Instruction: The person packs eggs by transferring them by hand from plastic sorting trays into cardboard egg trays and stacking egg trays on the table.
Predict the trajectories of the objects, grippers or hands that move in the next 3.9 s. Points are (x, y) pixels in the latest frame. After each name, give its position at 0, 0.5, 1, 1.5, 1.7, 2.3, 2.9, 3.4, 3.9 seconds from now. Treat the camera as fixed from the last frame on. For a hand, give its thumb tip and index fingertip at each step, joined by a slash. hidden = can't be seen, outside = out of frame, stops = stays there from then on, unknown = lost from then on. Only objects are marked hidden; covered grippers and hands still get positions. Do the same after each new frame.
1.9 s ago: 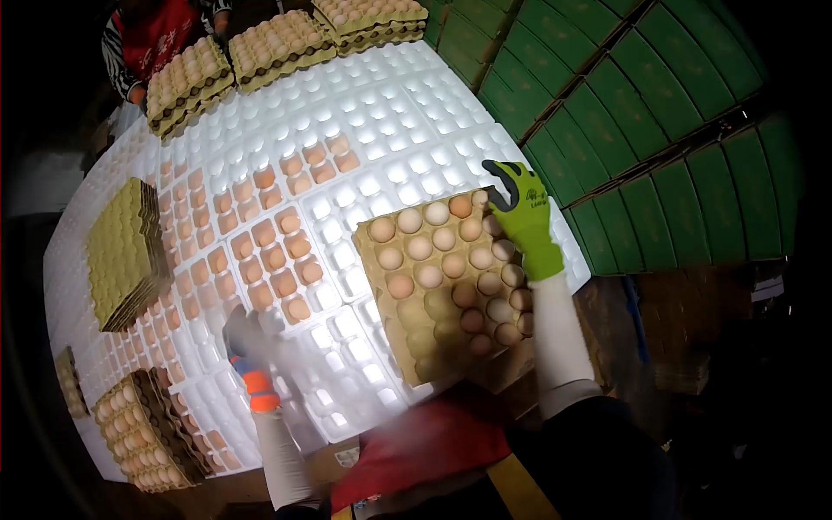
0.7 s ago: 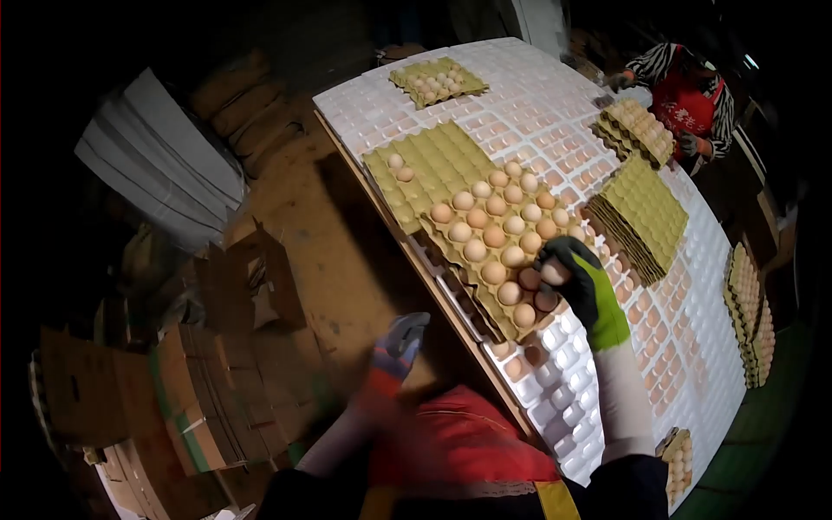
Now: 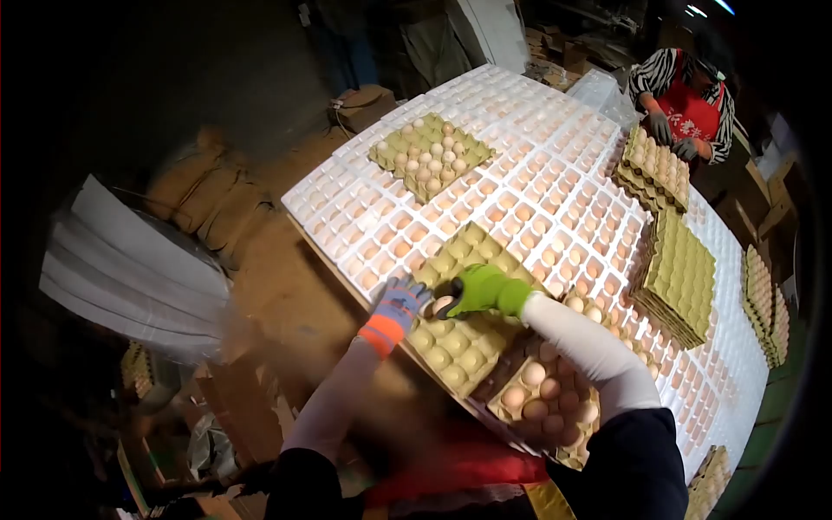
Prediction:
partly filled cardboard egg tray: (430, 156) (430, 156) (430, 156) (439, 154) (458, 145) (664, 249) (690, 445) (678, 468) (716, 379)
brown egg: (443, 307) (473, 149) (737, 377) stops
light brown egg: (433, 293) (414, 242) (381, 143) (704, 392) stops
left hand: (411, 305)/(427, 288) (403, 255)/(411, 235) (384, 148)/(384, 138) (390, 136)/(389, 137) (402, 120)/(403, 121) (594, 186)/(594, 189) (685, 398)/(688, 388) (661, 457)/(659, 443) (700, 368)/(699, 360)
right hand: (445, 307)/(454, 301) (470, 156)/(479, 149) (420, 126)/(428, 117) (466, 156)/(480, 160) (497, 151)/(511, 158) (716, 270)/(706, 270) (716, 488)/(716, 470) (706, 485)/(706, 475) (744, 385)/(740, 383)

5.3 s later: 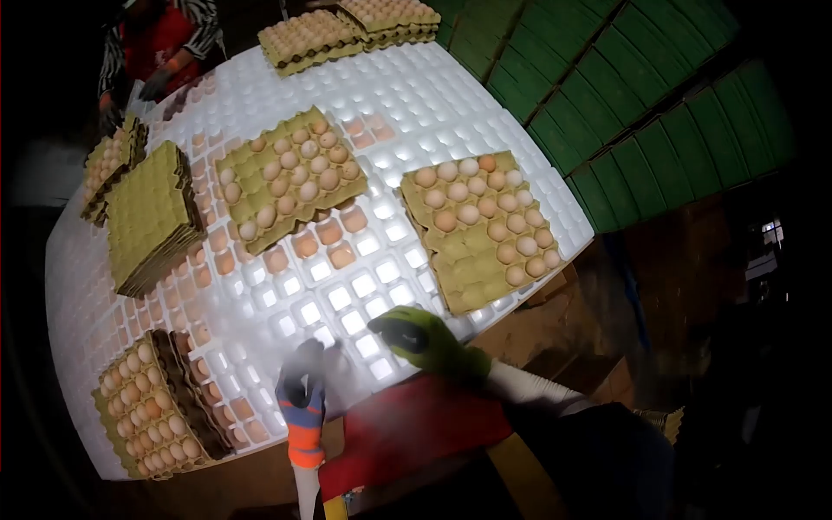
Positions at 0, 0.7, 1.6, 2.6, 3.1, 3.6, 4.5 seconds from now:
brown egg: (506, 252) (520, 243) hidden hidden hidden hidden hidden
white egg: (468, 166) (468, 166) (468, 166) (468, 166) (468, 166) (510, 134) (510, 140)
left hand: (317, 367)/(315, 345) (436, 232)/(427, 213) (428, 189)/(413, 170) (382, 183)/(374, 170) (392, 167)/(389, 147) (462, 168)/(454, 147) (502, 203)/(496, 189)
right hand: (392, 343)/(380, 326) (525, 250)/(516, 240) (497, 177)/(473, 168) (384, 142)/(374, 137) (441, 122)/(432, 117) (510, 145)/(498, 124) (511, 138)/(497, 134)

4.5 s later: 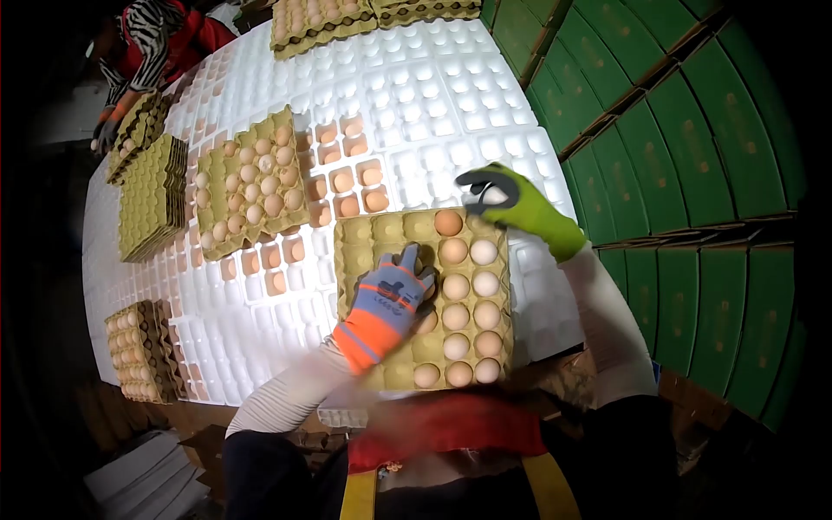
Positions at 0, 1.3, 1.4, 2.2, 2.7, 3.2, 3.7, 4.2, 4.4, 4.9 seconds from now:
dark brown egg: (449, 222) (432, 101) (435, 107) stops
pale pink egg: (484, 251) (484, 251) (484, 251) (524, 240) (543, 314) (538, 324) hidden hidden hidden hidden
pale egg: (485, 282) (485, 282) (485, 282) (485, 282) (530, 284) (525, 320) (557, 283) hidden hidden hidden
light brown egg: (486, 313) (486, 313) (486, 313) (486, 313) (486, 313) (511, 296) (524, 283) hidden hidden hidden
light brown egg: (455, 286) (455, 286) (455, 286) hidden hidden (414, 307) hidden hidden hidden hidden
pale egg: (455, 316) (455, 316) (455, 316) (455, 316) (455, 316) (455, 316) (457, 224) (455, 145) hidden hidden
left hand: (429, 297)/(430, 273) (395, 114)/(393, 106) (409, 105)/(408, 92) (456, 300)/(459, 270) (426, 338)/(427, 313) (411, 333)/(424, 297) (456, 321)/(463, 300) (457, 155)/(450, 134) (472, 121)/(469, 107) (499, 99)/(496, 78)
right hand: (477, 203)/(466, 188) (423, 98)/(424, 86) (425, 99)/(426, 85) (513, 264)/(514, 226) (538, 301)/(524, 279) (527, 303)/(511, 297) (542, 302)/(528, 256) (512, 139)/(513, 134) (503, 108)/(508, 101) (506, 96)/(507, 87)

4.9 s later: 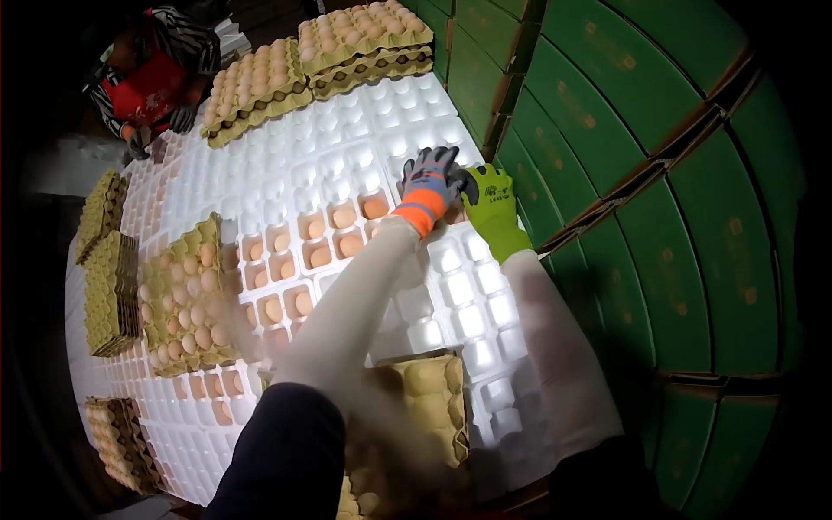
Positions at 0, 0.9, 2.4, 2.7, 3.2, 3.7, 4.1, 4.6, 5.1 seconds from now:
olive cardboard egg tray: (406, 435) (406, 435) (406, 435) (406, 435) (406, 435) (382, 433) (264, 427) (99, 454) (73, 371)
light brown egg: outside outside (403, 311) hidden hidden hidden hidden hidden hidden
pale pink egg: outside outside (505, 271) (496, 262) (481, 246) hidden hidden hidden hidden
left hand: (457, 183)/(453, 153) outside/(395, 502) (405, 325)/(397, 294) (460, 265)/(456, 238) (439, 289)/(452, 251) (301, 477)/(272, 453) outside/(181, 488) (111, 509)/(106, 500) (82, 441)/(81, 437)
right hand: (465, 179)/(465, 165) outside/(458, 519) (506, 285)/(508, 258) (500, 244)/(493, 215) (509, 265)/(506, 245) (444, 470)/(467, 430) (300, 483)/(313, 456) (135, 502)/(118, 473) (218, 501)/(209, 479)

